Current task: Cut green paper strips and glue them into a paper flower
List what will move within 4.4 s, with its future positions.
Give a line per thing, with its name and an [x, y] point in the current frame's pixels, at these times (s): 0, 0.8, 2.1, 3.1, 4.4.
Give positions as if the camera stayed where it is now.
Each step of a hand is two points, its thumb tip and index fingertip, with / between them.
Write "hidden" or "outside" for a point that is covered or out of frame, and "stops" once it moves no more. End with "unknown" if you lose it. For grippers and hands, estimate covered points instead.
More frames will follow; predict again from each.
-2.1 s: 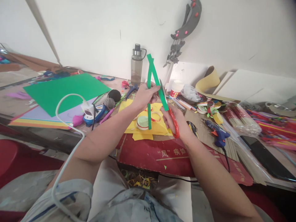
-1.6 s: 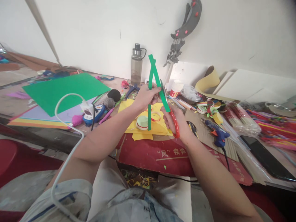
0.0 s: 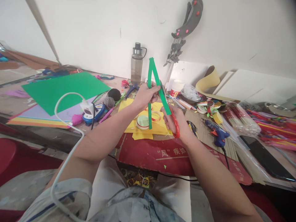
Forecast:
red-handled scissors: [172, 114] [171, 115] [168, 122] stops
green paper strip: [160, 86] [161, 91] [157, 99] [160, 102] [159, 102]
green paper strip: [149, 94] [148, 92] [144, 97] stops
left hand: [162, 86]/[154, 88] [160, 84]/[154, 86] [155, 82]/[151, 88] [157, 85]/[150, 89] [155, 85]/[149, 88]
right hand: [161, 110]/[160, 113] [157, 109]/[163, 115] [155, 111]/[159, 118] stops

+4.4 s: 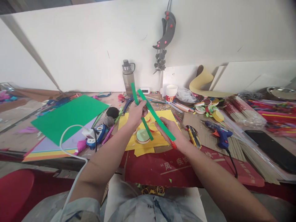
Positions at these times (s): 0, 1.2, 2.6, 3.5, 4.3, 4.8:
red-handled scissors: [166, 134] [166, 133] [165, 129] hidden [163, 129] [164, 126]
green paper strip: [154, 115] [157, 118] [160, 124] [163, 130] [164, 132] [167, 136]
left hand: [148, 100]/[143, 104] [150, 101]/[145, 106] [151, 103]/[147, 107] [152, 102]/[147, 107] [150, 100]/[145, 106] [152, 102]/[148, 108]

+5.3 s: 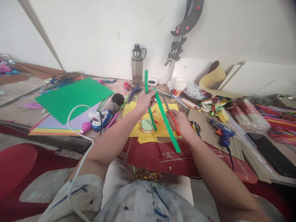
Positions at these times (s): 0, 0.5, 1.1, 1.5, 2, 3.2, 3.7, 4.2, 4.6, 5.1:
red-handled scissors: [171, 115] [173, 115] [180, 125] stops
green paper strip: [166, 121] [154, 104] [156, 101] [154, 80] [149, 87] [155, 93] [163, 98] [172, 102] [170, 109] [169, 112]
green paper strip: [148, 102] [137, 92] [138, 92] [151, 99] [153, 87] [152, 92] [163, 98] [172, 102] [170, 109] [169, 112]
left hand: [157, 89]/[153, 94] [141, 78]/[143, 80] [142, 76]/[143, 77] [145, 74]/[155, 83] [157, 78]/[162, 83] [144, 76]/[153, 82] [168, 95]/[168, 89] [174, 105]/[168, 112] [177, 106]/[176, 111] [180, 108]/[181, 112]
right hand: [164, 114]/[164, 117] [171, 115]/[174, 112] [171, 103]/[164, 110] [168, 102]/[165, 111] unknown

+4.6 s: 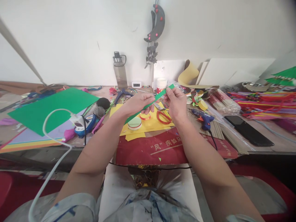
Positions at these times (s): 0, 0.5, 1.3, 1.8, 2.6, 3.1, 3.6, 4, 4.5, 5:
red-handled scissors: [162, 115] [162, 115] [162, 115] [162, 115] [162, 115] [162, 115] [161, 115] [160, 113] [159, 96] [161, 97]
green paper strip: [151, 103] [151, 107] [138, 91] [135, 91] [135, 88] [145, 99] [133, 90] [130, 86] [127, 92] [134, 91]
green paper strip: [151, 103] [151, 107] [138, 91] [135, 91] [135, 88] [145, 99] [133, 90] [130, 86] [127, 92] [134, 91]
left hand: [157, 100]/[156, 104] [160, 101]/[162, 105] [138, 84]/[143, 82] [136, 84]/[140, 83] [141, 86]/[144, 88] [148, 99]/[150, 100] [136, 90]/[138, 95] [132, 84]/[134, 89] [134, 85]/[135, 88] [141, 85]/[142, 89]
right hand: [166, 86]/[167, 96] [168, 85]/[167, 94] [136, 112]/[141, 118] [136, 111]/[141, 118] [155, 99]/[156, 104] [158, 100]/[156, 104] [161, 111]/[164, 110] [163, 113]/[164, 109] [153, 104]/[155, 96] [152, 100]/[153, 101]

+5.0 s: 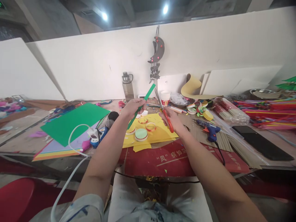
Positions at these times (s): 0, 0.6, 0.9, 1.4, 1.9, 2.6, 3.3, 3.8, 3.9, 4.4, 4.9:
red-handled scissors: [164, 112] [165, 119] [164, 117] [164, 117] [163, 117] [163, 120] [169, 105] [174, 104] [177, 103] [163, 114] [163, 116]
green paper strip: [141, 106] [143, 108] [144, 108] [144, 110] [145, 111] [144, 116] [147, 115] [151, 115] [151, 114] [145, 107] [146, 110]
green paper strip: [141, 106] [143, 108] [144, 108] [144, 110] [145, 111] [144, 116] [147, 115] [151, 115] [151, 114] [145, 107] [146, 110]
left hand: [147, 100]/[148, 104] [149, 104]/[150, 107] [150, 105]/[152, 107] [152, 108]/[150, 109] [152, 110]/[150, 111] [153, 115]/[149, 115] [158, 113]/[157, 115] [159, 114]/[157, 116] [158, 114]/[156, 116] [149, 104]/[150, 106] [151, 107]/[151, 108]
right hand: [157, 113]/[158, 113] [157, 119]/[160, 121] [158, 119]/[160, 121] [156, 120]/[159, 122] [158, 121]/[159, 122] [158, 124]/[161, 126] [160, 107]/[166, 105] [163, 106]/[170, 104] [166, 104]/[172, 103] [157, 113]/[162, 118] [155, 116]/[159, 122]

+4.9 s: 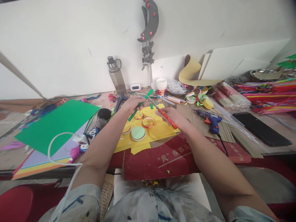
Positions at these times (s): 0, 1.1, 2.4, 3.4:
green paper strip: [140, 104] [140, 107] [140, 111] [110, 78]
green paper strip: [140, 104] [140, 107] [140, 111] [110, 78]
left hand: [146, 100]/[147, 101] [147, 104]/[147, 105] [146, 106]/[147, 108] [114, 77]/[117, 77]

